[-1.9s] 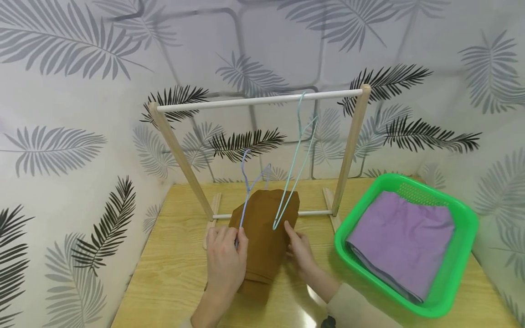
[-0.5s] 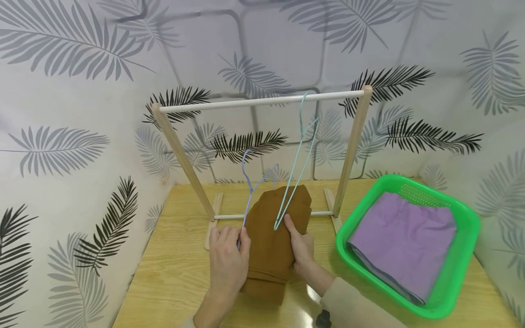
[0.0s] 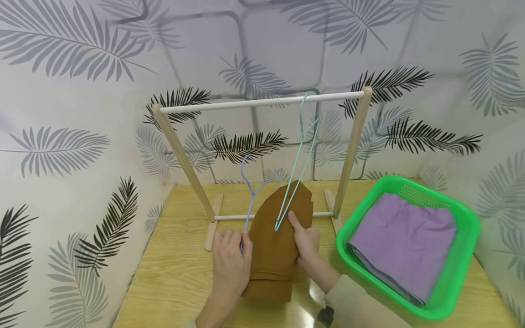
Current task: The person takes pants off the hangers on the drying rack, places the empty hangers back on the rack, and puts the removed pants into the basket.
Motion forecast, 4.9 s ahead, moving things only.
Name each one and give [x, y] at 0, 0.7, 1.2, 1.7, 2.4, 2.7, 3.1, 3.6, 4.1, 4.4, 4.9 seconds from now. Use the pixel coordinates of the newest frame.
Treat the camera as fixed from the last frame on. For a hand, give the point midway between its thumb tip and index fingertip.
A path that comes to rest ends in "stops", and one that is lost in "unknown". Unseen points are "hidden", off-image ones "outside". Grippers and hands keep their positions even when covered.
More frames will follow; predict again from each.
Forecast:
brown folded pants: [277, 240] [286, 242] [293, 244] [300, 240] [307, 233] [312, 231] [316, 231] [319, 230] [321, 225] [321, 220] [316, 223]
lavender-blue wire hanger: [253, 197] [255, 202] [258, 206] [261, 206] [263, 207] [264, 207] [265, 210] [267, 211] stops
left hand: [248, 236] [252, 238] [255, 241] [256, 240] [257, 240] [258, 241] [259, 242] stops
right hand: [289, 213] [299, 212] [306, 209] [315, 203] [325, 193] [329, 193] [333, 192] [337, 189] [343, 181] [343, 175] [334, 177]

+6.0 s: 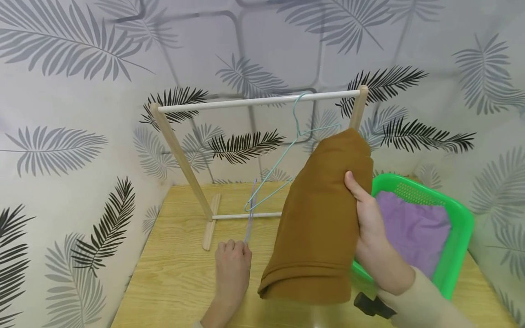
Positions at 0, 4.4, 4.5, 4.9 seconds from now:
brown folded pants: [320, 220] hidden [399, 201] [399, 206]
lavender-blue wire hanger: [251, 217] [241, 217] stops
left hand: [245, 244] [232, 243] stops

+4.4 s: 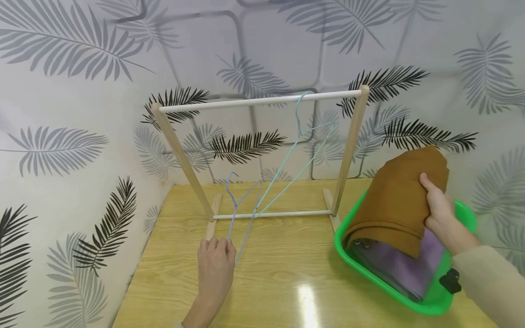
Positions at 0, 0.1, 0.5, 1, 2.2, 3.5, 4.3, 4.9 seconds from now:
brown folded pants: hidden [400, 201] [400, 207] [403, 217] hidden [403, 235] stops

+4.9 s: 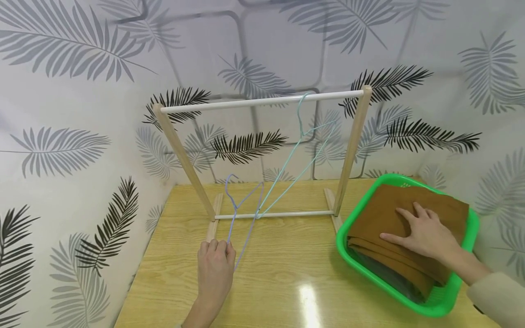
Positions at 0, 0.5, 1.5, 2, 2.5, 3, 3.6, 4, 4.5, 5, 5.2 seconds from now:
right hand: [381, 217] [377, 223] [379, 226] [395, 239] [396, 246] [389, 250] [389, 250] [385, 229] [377, 202] [369, 200] [369, 202]

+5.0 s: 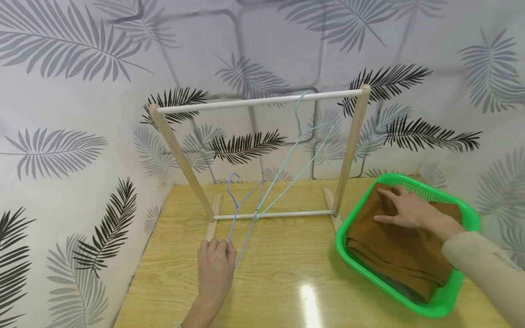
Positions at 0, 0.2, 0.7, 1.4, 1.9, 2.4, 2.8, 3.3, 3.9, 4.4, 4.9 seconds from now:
lavender-blue wire hanger: [244, 216] [243, 217] [243, 218] [243, 216] [243, 215] [242, 216] [243, 216] [243, 217] [243, 216] [243, 213] [238, 202]
left hand: [233, 245] [233, 245] [233, 245] [233, 244] [233, 243] [232, 244] [232, 244] [232, 245] [233, 246] [232, 243] [225, 234]
right hand: [369, 200] [368, 202] [367, 205] [367, 206] [367, 199] [372, 181] [366, 167] [351, 163] [342, 164] stops

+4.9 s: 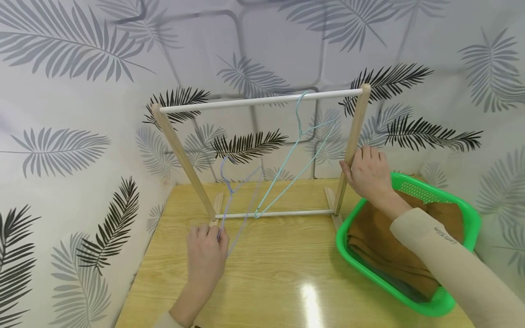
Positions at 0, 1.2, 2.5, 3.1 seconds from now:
lavender-blue wire hanger: [240, 201] [236, 178] [245, 157] [249, 157]
left hand: [226, 233] [218, 208] [227, 182] [231, 183]

